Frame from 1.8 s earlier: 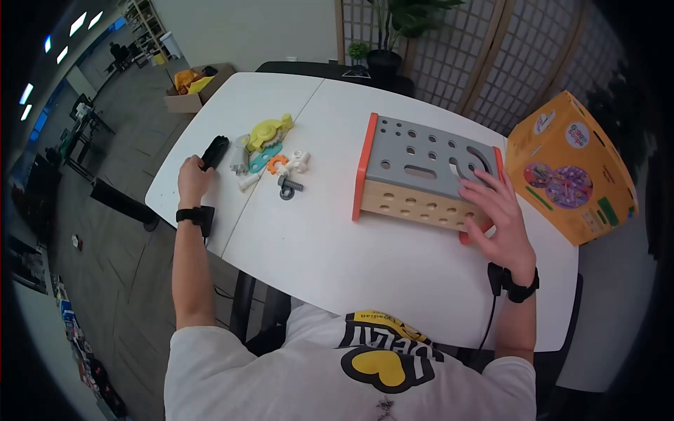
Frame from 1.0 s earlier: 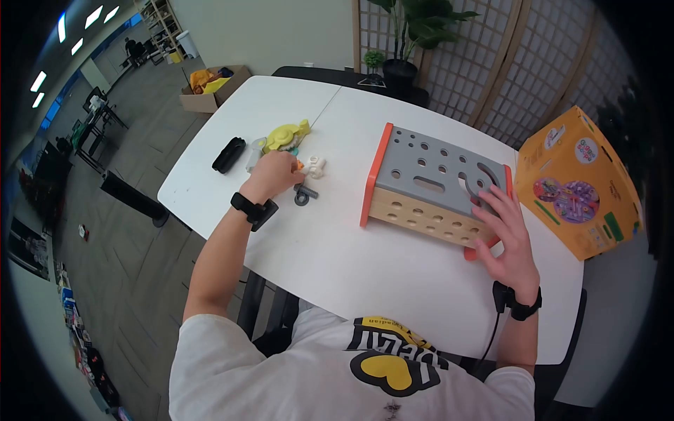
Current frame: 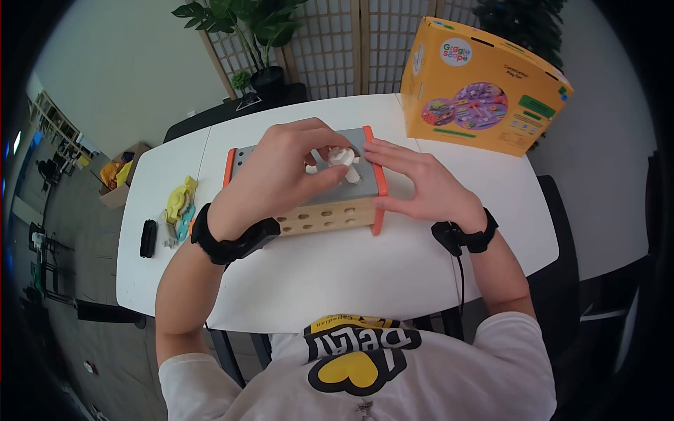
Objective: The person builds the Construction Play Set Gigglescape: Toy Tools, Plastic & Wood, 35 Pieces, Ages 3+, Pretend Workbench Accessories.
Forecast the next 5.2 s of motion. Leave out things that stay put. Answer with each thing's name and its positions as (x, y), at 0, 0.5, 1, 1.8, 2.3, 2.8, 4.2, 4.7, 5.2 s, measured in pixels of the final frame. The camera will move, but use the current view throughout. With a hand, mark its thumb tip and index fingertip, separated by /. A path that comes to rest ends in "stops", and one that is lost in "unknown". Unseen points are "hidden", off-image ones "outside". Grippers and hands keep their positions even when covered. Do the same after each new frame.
toy toolbox workbench with orange ends: (311, 195) (319, 202) (315, 205) (304, 206) stops
white toy bolt: (343, 161) (357, 172) (357, 164) hidden hidden (358, 173) hidden (355, 176) (354, 178)
left hand: (339, 170)/(347, 149) (352, 176)/(365, 164) (361, 168)/(368, 147) (355, 175)/(362, 166) (355, 169)/(354, 166) (347, 161)/(359, 164) (353, 169)/(352, 162) (347, 174)/(363, 173) (342, 180)/(354, 178)

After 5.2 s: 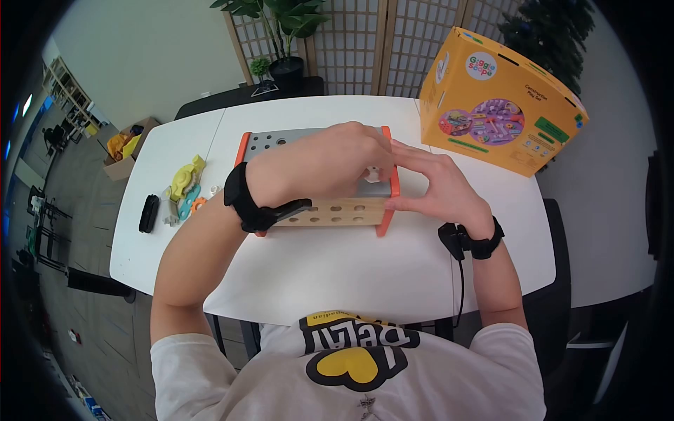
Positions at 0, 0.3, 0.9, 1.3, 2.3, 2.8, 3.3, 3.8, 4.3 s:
toy toolbox workbench with orange ends: (318, 196) (319, 196) (318, 198) (318, 196) (315, 181) (315, 185) (315, 183) stops
left hand: (363, 174)/(374, 173) (375, 158)/(378, 154) (372, 167)/(374, 166) (367, 179)/(375, 175) (373, 171)/(369, 160) (367, 178)/(383, 170) (362, 181)/(372, 180) (371, 179)/(363, 168) (376, 179)/(374, 171)

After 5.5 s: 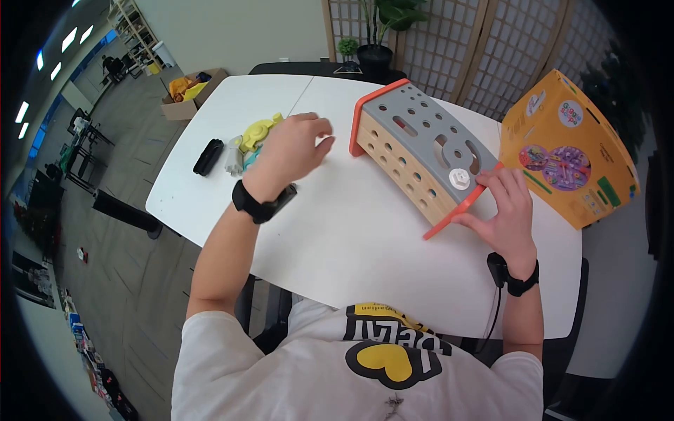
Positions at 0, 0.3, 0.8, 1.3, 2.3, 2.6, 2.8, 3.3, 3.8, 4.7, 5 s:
toy toolbox workbench with orange ends: (423, 156) (423, 156) (424, 155) (424, 153) (447, 172) (447, 173) (448, 175) (425, 188) (421, 184) (420, 191) (418, 191)
gray toy bolt: (289, 185) (288, 186) (332, 170) (408, 181) (390, 175) stops
left hand: (330, 143)/(326, 138) (282, 188)/(281, 172) (323, 180)/(326, 168) (406, 195)/(405, 180) (373, 192)/(412, 196) (381, 185)/(409, 191) (379, 182)/(406, 175) (363, 172)/(365, 144) (353, 190)/(348, 183) (294, 204)/(290, 192) (283, 203)/(289, 191)
right hand: (455, 222)/(483, 183) (457, 220)/(482, 184) (457, 219)/(482, 183) (458, 217)/(481, 184) (505, 212)/(508, 188) (486, 231)/(487, 204) (499, 221)/(504, 185) (499, 198)/(498, 167) (497, 169)/(492, 159) (460, 124)/(452, 116) (460, 127)/(452, 117)

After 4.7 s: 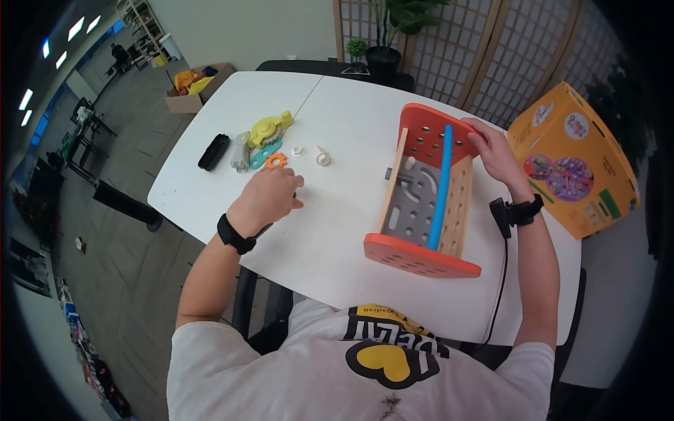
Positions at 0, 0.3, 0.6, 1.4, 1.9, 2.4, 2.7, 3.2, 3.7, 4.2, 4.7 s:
gray toy nut: (294, 194) (294, 194) (337, 174) (428, 158) (463, 150) (428, 180) (422, 180) (416, 180) stops
left hand: (300, 202)/(297, 190) (288, 201)/(295, 189) (332, 186)/(338, 171) (421, 177)/(413, 159) (418, 165)/(419, 151) (396, 171)/(380, 167) (394, 171)/(379, 167) (399, 171)/(380, 171) stops
right hand: (469, 131)/(461, 122) (469, 133)/(461, 123) (468, 146)/(465, 125) (427, 167)/(419, 147) (463, 154)/(469, 145) (430, 183)/(436, 172) (420, 178)/(425, 175) (412, 178)/(416, 177) (411, 179)/(413, 183) (406, 168)/(410, 184) (401, 163)/(411, 180)

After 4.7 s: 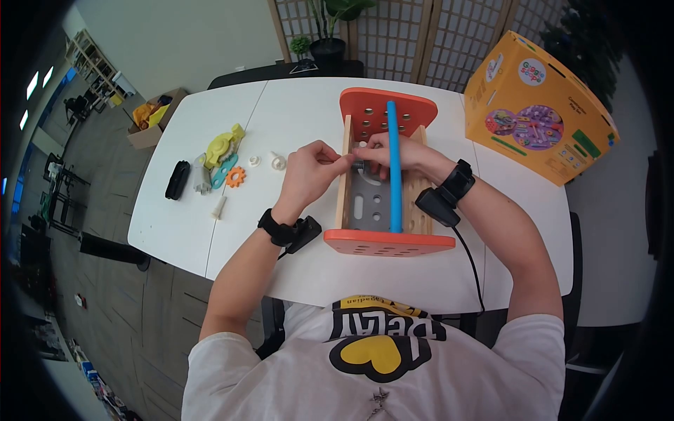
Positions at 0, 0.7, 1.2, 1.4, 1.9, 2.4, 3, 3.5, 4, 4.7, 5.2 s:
right hand: (352, 150)/(368, 164) (353, 157)/(369, 165) (356, 146)/(367, 163) (354, 162)/(367, 163) (355, 149)/(366, 161) (361, 163)/(366, 169) (362, 169)/(366, 164) (359, 165)/(364, 162) (359, 156)/(363, 166) (357, 159)/(367, 170) (357, 162)/(363, 167)

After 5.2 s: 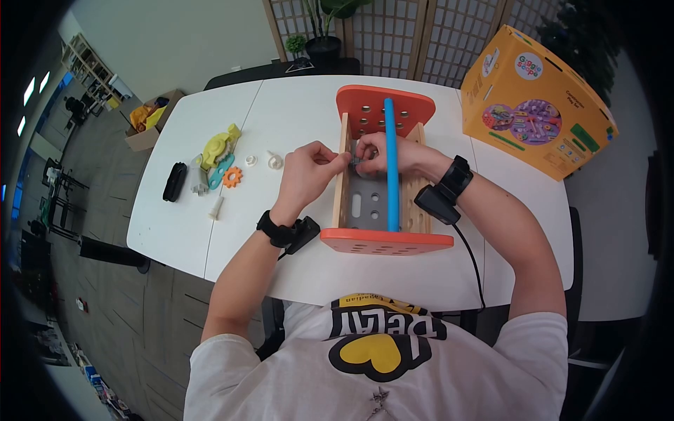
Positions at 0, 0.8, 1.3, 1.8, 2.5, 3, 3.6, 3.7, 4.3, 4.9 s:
toy toolbox workbench with orange ends: (385, 177) (385, 177) (385, 177) (385, 177) (385, 177) (385, 177) (385, 177) (385, 177) (382, 174) (353, 174)
left hand: (348, 156)/(332, 165) (348, 157)/(332, 165) (348, 157)/(332, 166) (348, 157)/(332, 166) (348, 157)/(332, 166) (348, 156)/(333, 165) (347, 157)/(333, 165) (347, 157)/(334, 164) (351, 259)/(350, 233) (266, 175)/(267, 178)
right hand: (353, 159)/(359, 164) (353, 166)/(359, 167) (352, 158)/(360, 168) (352, 165)/(359, 166) (354, 167)/(360, 167) (354, 166)/(358, 166) (350, 161)/(360, 171) (351, 163)/(360, 172) (421, 106)/(416, 84) (434, 121)/(431, 133)

